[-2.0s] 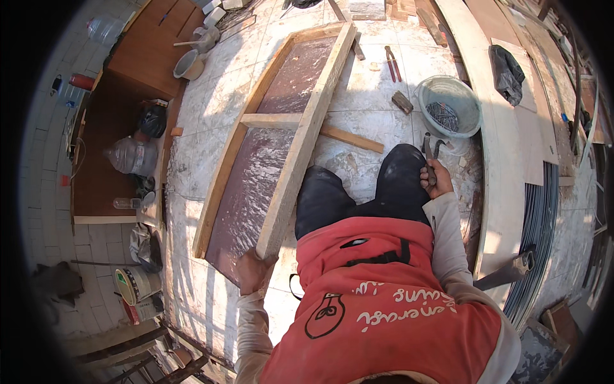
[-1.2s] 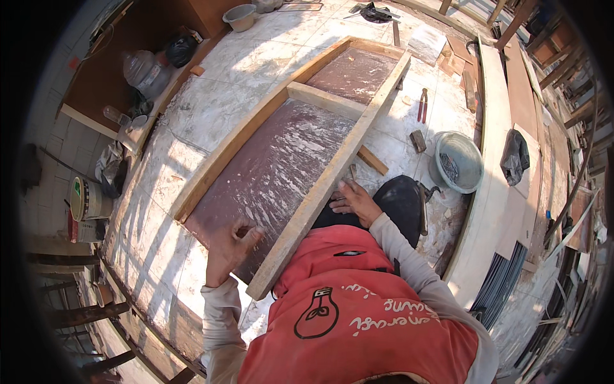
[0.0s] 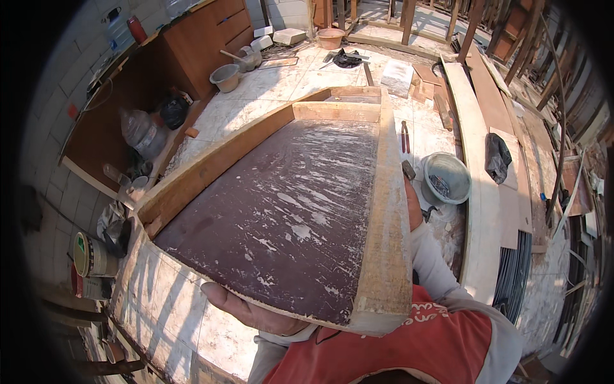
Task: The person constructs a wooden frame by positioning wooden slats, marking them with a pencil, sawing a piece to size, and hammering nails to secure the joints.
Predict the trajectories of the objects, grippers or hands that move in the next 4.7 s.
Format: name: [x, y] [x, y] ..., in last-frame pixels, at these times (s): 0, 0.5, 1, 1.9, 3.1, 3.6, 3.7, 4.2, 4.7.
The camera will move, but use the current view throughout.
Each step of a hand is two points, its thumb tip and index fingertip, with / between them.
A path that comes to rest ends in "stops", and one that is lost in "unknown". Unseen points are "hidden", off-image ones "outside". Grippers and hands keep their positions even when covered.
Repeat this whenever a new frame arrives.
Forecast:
wooden frame with plywood panel: [302, 163] [300, 170] [311, 186] [319, 226] [287, 133] [300, 119] [293, 117] [298, 122] [300, 143]
notched wooden slat: [387, 185] [387, 185] [387, 185] [387, 185] [387, 185] [387, 185] [361, 161] [372, 156] [342, 174]
left hand: [207, 291]/[220, 244] [211, 310]/[215, 252] [215, 339]/[219, 307] [270, 329]/[264, 316] [256, 192]/[264, 181] [270, 187]/[276, 184] [263, 191]/[269, 187] [272, 193]/[279, 190] [317, 180]/[320, 186]
right hand: [398, 168]/[377, 159] [402, 183]/[378, 173] [417, 212]/[392, 199] [351, 249]/[343, 248] [352, 192]/[350, 193] [396, 191]/[402, 182] [385, 184]/[390, 171] [392, 174]/[388, 182] [376, 198]/[368, 208]

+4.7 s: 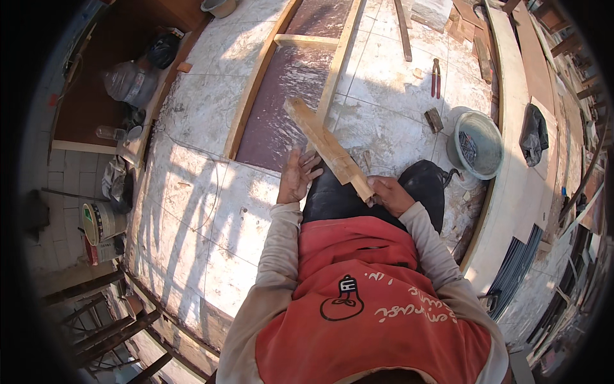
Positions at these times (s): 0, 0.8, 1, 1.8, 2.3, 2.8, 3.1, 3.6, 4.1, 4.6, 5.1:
notched wooden slat: [327, 147] [274, 171] [271, 169] [271, 168] [267, 172] [268, 176] [271, 180] [260, 176] stops
left hand: [297, 147]/[306, 148] [264, 166]/[262, 163] [255, 163]/[257, 161] [257, 163]/[255, 161] [255, 168]/[252, 166] [257, 175]/[257, 173] [263, 182]/[264, 183] [235, 270]/[227, 280] unknown
right hand: [370, 181]/[359, 189] [385, 190]/[383, 188] [377, 185]/[377, 182] [380, 185]/[382, 181] [377, 191]/[381, 186] [375, 199]/[380, 192] [386, 206]/[385, 202] [390, 214]/[392, 207] [330, 209]/[328, 195] [291, 277]/[292, 260] [286, 285]/[285, 272]

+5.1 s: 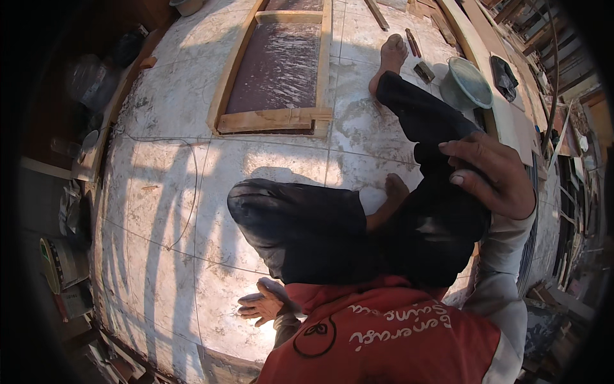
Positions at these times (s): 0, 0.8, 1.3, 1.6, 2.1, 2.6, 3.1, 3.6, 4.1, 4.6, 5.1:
notched wooden slat: [273, 120] [286, 123] [273, 120] [273, 124] [272, 126] [274, 122] [277, 117] [279, 114] [285, 108] [296, 104] [298, 103]
left hand: [256, 280]/[237, 298] [271, 124]/[283, 122] [271, 121]/[271, 118] [271, 117]/[266, 123] [270, 118]/[266, 125] [274, 115]/[270, 120] [286, 107]/[286, 110] [287, 105]/[289, 106] [294, 99]/[292, 99] [325, 114]/[321, 90] [329, 112]/[326, 90]
right hand: [454, 187]/[448, 149] [349, 128]/[342, 111] [338, 125]/[333, 123] [336, 127]/[332, 126] [335, 128]/[331, 127] [336, 125]/[332, 124] [335, 117]/[332, 115] [335, 115]/[333, 115] [340, 119]/[339, 105] [344, 115]/[343, 104] [347, 113]/[344, 103]

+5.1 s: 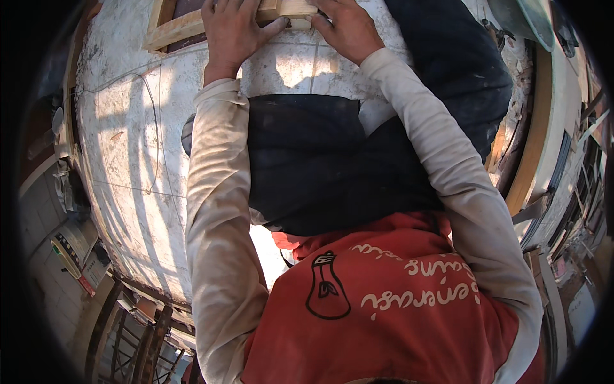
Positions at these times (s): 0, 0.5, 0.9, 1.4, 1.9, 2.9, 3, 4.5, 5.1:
notched wooden slat: [230, 17] outside outside outside outside outside outside outside outside
green basin of nails: [526, 19] [526, 19] [526, 19] [526, 19] [526, 19] outside outside outside outside
left hand: [282, 20]/outside outside outside outside outside outside outside outside [427, 13]/outside
right hand: [315, 18]/[310, 2] [329, 5]/outside [423, 6]/outside unknown

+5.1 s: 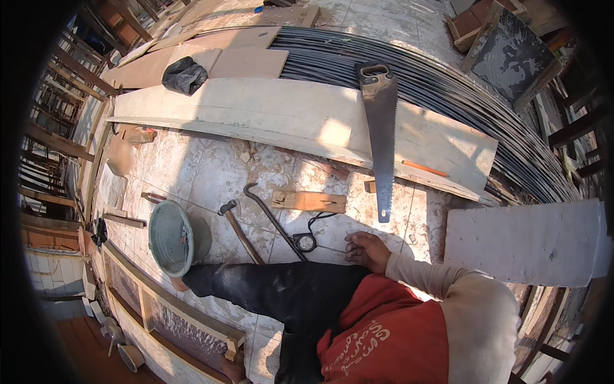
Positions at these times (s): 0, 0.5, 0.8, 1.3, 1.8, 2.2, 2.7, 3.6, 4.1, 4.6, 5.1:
notched wooden slat: [231, 353] [237, 362] [238, 361] [256, 382] outside outside outside outside [260, 383] [260, 371] [261, 366]
orange pencil: [425, 168] [425, 168] [399, 201] [341, 265] [278, 320] [272, 332] [267, 329] [264, 327] [281, 334] [290, 344] [291, 332]
left hand: [241, 352]/[229, 351] [243, 356]/[234, 353] [249, 356]/[227, 353] outside outside outside outside outside outside outside/[250, 383] outside/[251, 382]
right hand: [345, 240]/[342, 241] [421, 174]/[421, 174] [478, 209]/[476, 214] [467, 205]/[461, 207] [279, 379]/[268, 369] [277, 372]/[269, 367] [270, 370]/[266, 365] [266, 370]/[265, 364] [277, 377]/[277, 372] [284, 378]/[276, 376] [279, 370]/[275, 363]

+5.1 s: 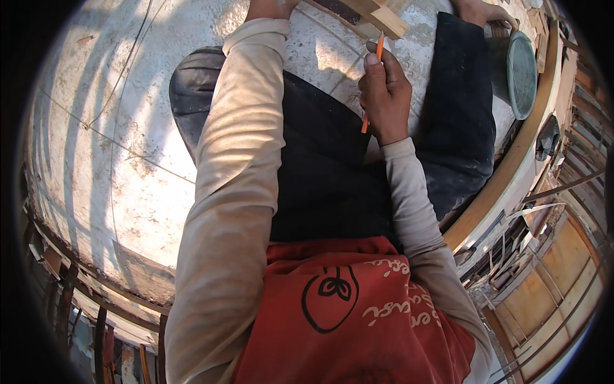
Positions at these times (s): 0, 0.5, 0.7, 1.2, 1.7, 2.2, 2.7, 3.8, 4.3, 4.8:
notched wooden slat: [372, 10] [362, 8] [360, 6] [359, 5] [357, 4] [357, 3] [356, 2] outside outside outside
orange pencil: [372, 84] [362, 79] [365, 78] [367, 79] [366, 79] [369, 79] [367, 82] [494, 106] [510, 55] [510, 55]
hand saw: [456, 250] [456, 250] [456, 250] [456, 250] [456, 250] [456, 250] [456, 250] [456, 250] [456, 250] [467, 235]
right hand: [364, 62]/[369, 49] [353, 44]/[350, 30] [353, 41]/[352, 29] [353, 40]/[351, 29] [352, 40]/[353, 28] [356, 40]/[356, 26] [354, 43]/[354, 31] [530, 91]/[523, 75] [573, 172]/[577, 159] [496, 261]/[499, 259]

